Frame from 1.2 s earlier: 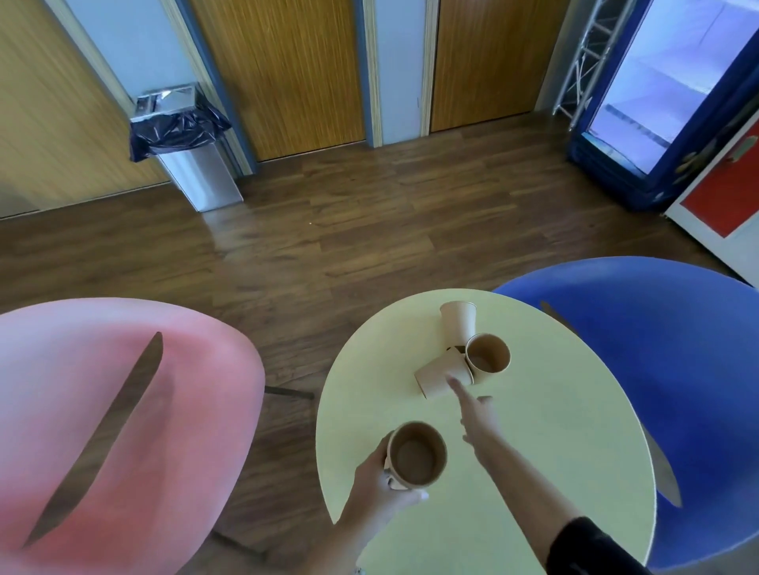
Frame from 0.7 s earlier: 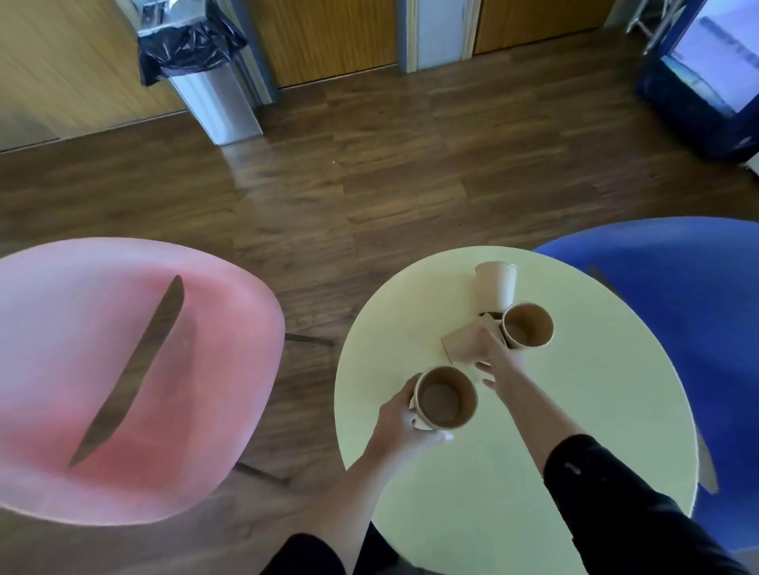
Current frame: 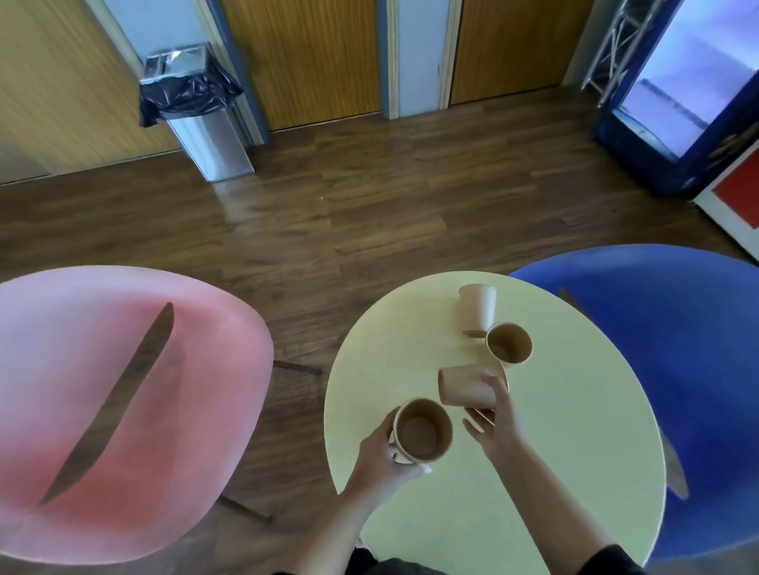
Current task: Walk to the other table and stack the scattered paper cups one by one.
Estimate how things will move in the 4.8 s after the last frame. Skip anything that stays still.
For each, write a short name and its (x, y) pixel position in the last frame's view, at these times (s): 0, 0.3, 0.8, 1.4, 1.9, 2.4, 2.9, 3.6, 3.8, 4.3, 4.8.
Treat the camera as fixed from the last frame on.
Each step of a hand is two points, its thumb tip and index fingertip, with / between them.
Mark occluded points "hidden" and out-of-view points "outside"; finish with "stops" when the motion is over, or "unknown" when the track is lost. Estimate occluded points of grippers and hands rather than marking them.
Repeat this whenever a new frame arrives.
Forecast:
brown paper cup stack: (421, 432) (417, 454) (408, 475) (412, 472) (428, 426) (440, 405) (439, 404) (441, 404) (441, 404) (442, 406) (473, 370)
brown paper cup: (470, 385) (477, 397) (424, 479) (418, 464) (432, 419) (445, 397) (442, 400) hidden hidden hidden hidden
brown paper cup: (508, 345) (508, 345) (508, 345) (508, 345) (505, 343) (507, 344) (478, 357) (448, 396) (445, 398) (445, 403) (476, 368)
brown paper cup: (477, 308) (477, 308) (477, 308) (477, 308) (477, 308) (477, 308) (477, 308) (477, 308) (477, 308) (477, 308) (494, 309)
left hand: (431, 476)/(418, 417) (426, 502)/(413, 444) (420, 517)/(411, 455) (427, 517)/(413, 454) (436, 467)/(427, 414) (447, 442)/(437, 390) (449, 442)/(437, 394) (452, 436)/(438, 385) (450, 441)/(440, 393) (446, 441)/(435, 388) (476, 404)/(463, 358)
right hand: (478, 377)/(479, 381) (485, 394)/(493, 393) (416, 519)/(430, 432) (422, 500)/(436, 430) (476, 359)/(527, 332) (485, 356)/(521, 335) (453, 386)/(490, 323) (431, 421)/(456, 356) (441, 396)/(454, 354) (469, 299)/(507, 277) (488, 316)/(514, 286)

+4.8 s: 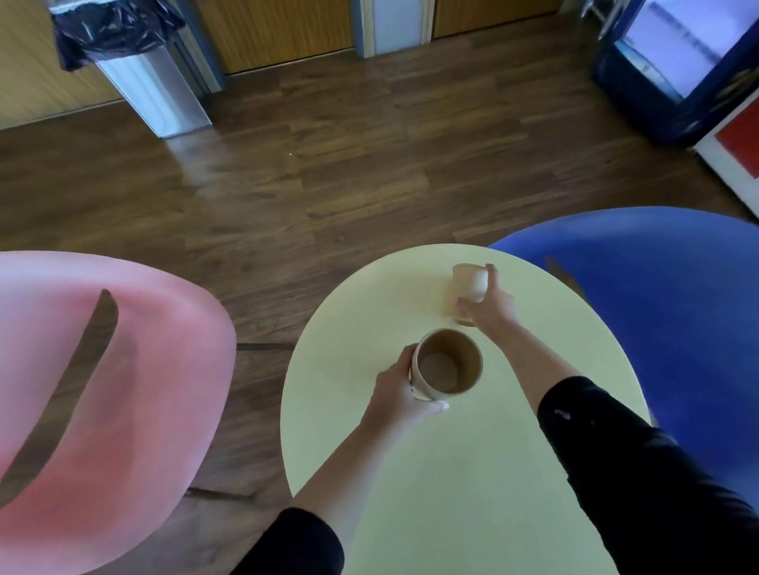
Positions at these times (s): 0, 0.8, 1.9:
brown paper cup stack: (442, 369) (436, 375) (478, 396)
brown paper cup: (468, 292) (453, 335) (492, 392)
left hand: (445, 409)/(431, 354) (441, 403)/(429, 364) (490, 437)/(475, 375)
right hand: (462, 300)/(492, 263) (447, 383)/(481, 319) (520, 396)/(510, 359)

